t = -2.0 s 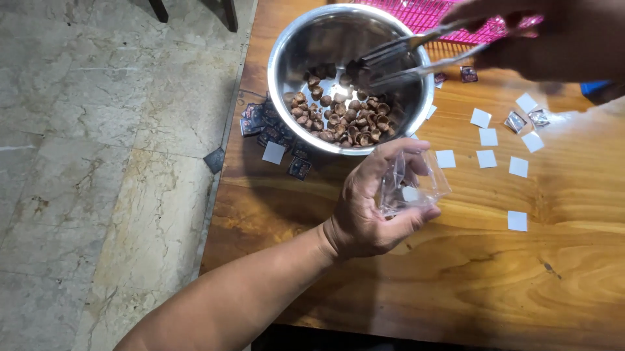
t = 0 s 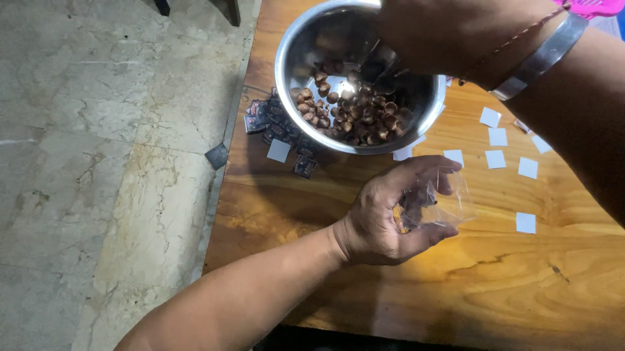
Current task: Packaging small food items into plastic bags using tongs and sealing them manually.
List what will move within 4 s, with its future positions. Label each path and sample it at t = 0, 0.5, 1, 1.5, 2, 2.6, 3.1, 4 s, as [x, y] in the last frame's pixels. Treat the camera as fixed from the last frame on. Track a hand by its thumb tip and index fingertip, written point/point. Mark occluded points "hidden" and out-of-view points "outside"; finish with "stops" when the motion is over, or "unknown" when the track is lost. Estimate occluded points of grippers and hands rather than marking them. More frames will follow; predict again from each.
metal tongs: hidden hidden [545, 99] [538, 140] [464, 51] [399, 86] [404, 64] [549, 147]
small clear plastic bag: [430, 201] [428, 194] [423, 188] [419, 190] [436, 206] [434, 211] [433, 208] [425, 195]
clump of chocolate cereal shells: hidden hidden [450, 125] [422, 176] hidden hidden hidden hidden
left hand: [455, 233]/[452, 168] [453, 221]/[447, 160] [450, 212]/[438, 151] [453, 216]/[438, 151] [460, 234]/[457, 171] [457, 239]/[459, 179] [455, 231]/[455, 171] [453, 218]/[442, 154]

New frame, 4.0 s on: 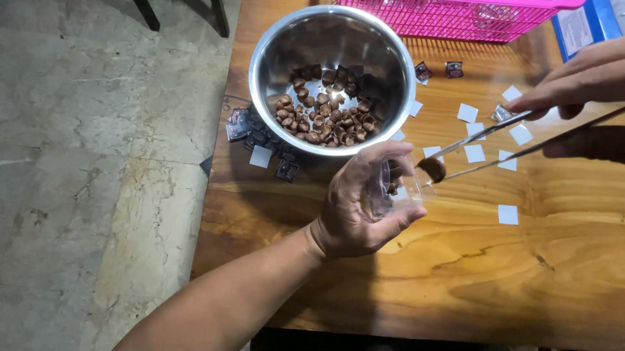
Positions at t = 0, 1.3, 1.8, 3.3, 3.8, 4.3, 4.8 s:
metal tongs: [518, 137] [363, 85] stops
small clear plastic bag: [394, 189] [402, 189] [422, 207] [426, 187] [429, 182] [432, 188] [424, 188]
left hand: [422, 210]/[406, 149] [434, 211]/[409, 149] [432, 234]/[439, 170] [427, 204]/[422, 181] [417, 194]/[414, 175] [422, 196]/[416, 177] [424, 203]/[422, 183]
right hand: [550, 149]/[512, 102] [438, 221]/[436, 178] [456, 221]/[429, 216] [455, 203]/[440, 193] [437, 210]/[456, 177] [431, 206]/[429, 192] [445, 205]/[436, 187]

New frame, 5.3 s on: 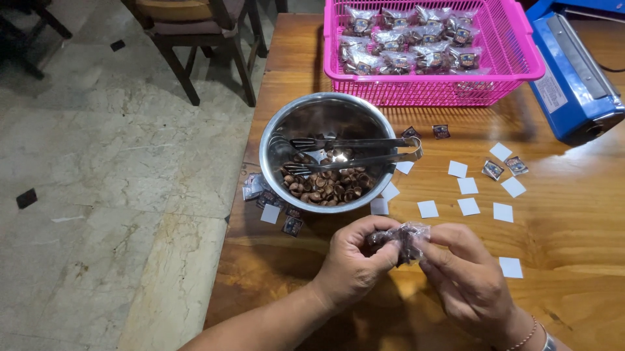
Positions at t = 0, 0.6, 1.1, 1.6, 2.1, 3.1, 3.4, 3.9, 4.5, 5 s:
small clear plastic bag: [402, 242] [413, 252] [410, 253] [409, 249] [409, 251] [407, 247] [408, 250] [417, 245] [420, 255] [419, 256]
left hand: [400, 245]/[403, 234] [421, 261]/[417, 243] [416, 257]/[415, 244] [414, 254]/[410, 241] [417, 258]/[413, 242] [414, 258]/[419, 235] [417, 260]/[425, 234] [411, 255]/[414, 227] [415, 268]/[416, 247] [423, 279]/[421, 241]
right hand: [427, 263]/[414, 242] [434, 262]/[417, 256] [432, 261]/[417, 256] [425, 257]/[419, 249] [428, 260]/[407, 255] [431, 256]/[406, 245] [428, 260]/[403, 243] [417, 266]/[426, 228] [426, 262]/[422, 250] [426, 261]/[425, 250]

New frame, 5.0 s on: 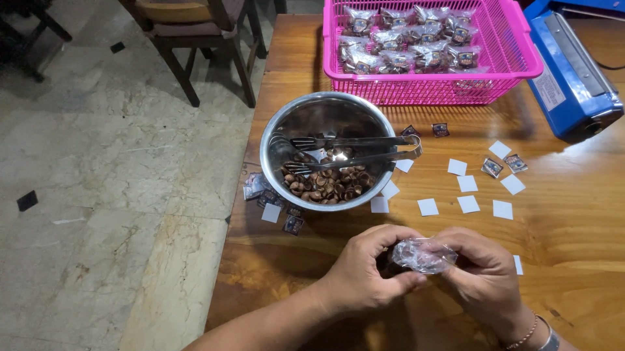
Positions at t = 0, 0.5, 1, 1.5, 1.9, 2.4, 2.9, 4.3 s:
small clear plastic bag: [420, 256] [417, 258] [415, 258] [411, 260] [405, 260] [411, 255] [415, 252] [417, 255]
left hand: [425, 279]/[423, 242] [417, 278]/[419, 250] [413, 274]/[415, 249] [403, 270]/[408, 258] [403, 269]/[410, 262] [413, 266]/[416, 248] [417, 268]/[417, 244] [423, 267]/[421, 259]
right hand: [428, 261]/[426, 250] [427, 266]/[424, 253] [426, 263]/[425, 251] [414, 270]/[413, 258] [418, 270]/[417, 258] [426, 260]/[423, 248] [429, 256]/[428, 244] [439, 260]/[443, 248]

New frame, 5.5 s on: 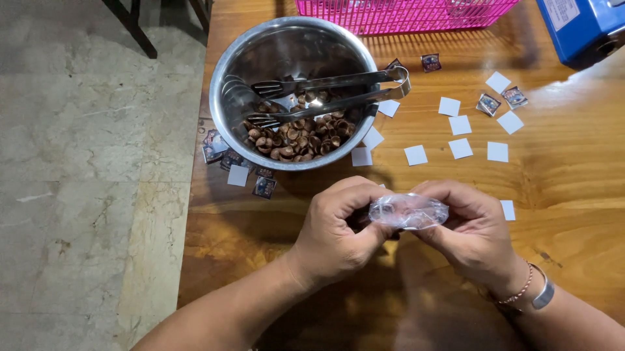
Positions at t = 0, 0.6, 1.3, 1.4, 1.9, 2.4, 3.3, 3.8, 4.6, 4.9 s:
small clear plastic bag: [407, 212] [410, 214] [410, 215] [413, 211] [418, 207] [416, 209] [426, 219] [422, 222] [422, 221] [427, 223]
left hand: [402, 217]/[403, 201] [399, 218]/[401, 205] [403, 211]/[402, 201] [400, 219]/[398, 196] [398, 207]/[401, 198] [394, 208]/[395, 202] [390, 227]/[409, 200] [388, 228]/[407, 200] [393, 234]/[412, 199] [402, 245]/[408, 193]
right hand: [416, 226]/[411, 211] [411, 227]/[404, 214] [408, 229]/[403, 209] [411, 223]/[406, 205] [414, 224]/[410, 201] [407, 226]/[405, 200] [418, 226]/[418, 204] [403, 231]/[409, 206] [404, 232]/[407, 208] [411, 235]/[416, 211]

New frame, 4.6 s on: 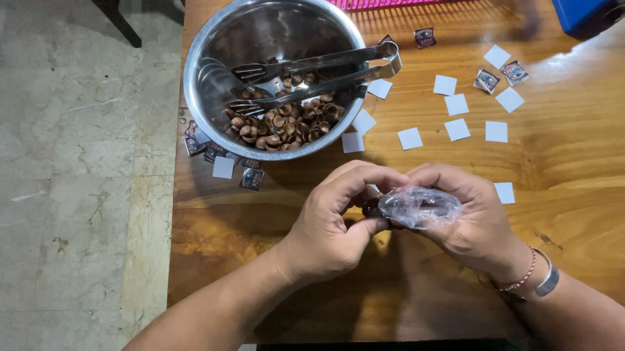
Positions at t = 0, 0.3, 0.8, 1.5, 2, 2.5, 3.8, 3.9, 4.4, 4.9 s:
small clear plastic bag: [416, 208] [421, 210] [422, 213] [423, 210] [426, 206] [430, 203] [421, 207] [419, 205] [411, 198] [405, 206]
left hand: [385, 222]/[404, 186] [395, 234]/[401, 179] [380, 229]/[410, 190] [393, 229]/[402, 188] [394, 226]/[400, 187] [388, 214]/[396, 192] [367, 216]/[399, 194] [367, 223]/[399, 189] [388, 208]/[392, 192] [396, 220]/[397, 203]
right hand: [397, 220]/[400, 195] [405, 223]/[409, 197] [408, 220]/[403, 199] [403, 225]/[405, 200] [400, 221]/[406, 202] [408, 216]/[411, 200] [409, 219]/[409, 196] [411, 214]/[411, 193] [415, 217]/[415, 184] [403, 216]/[400, 193]

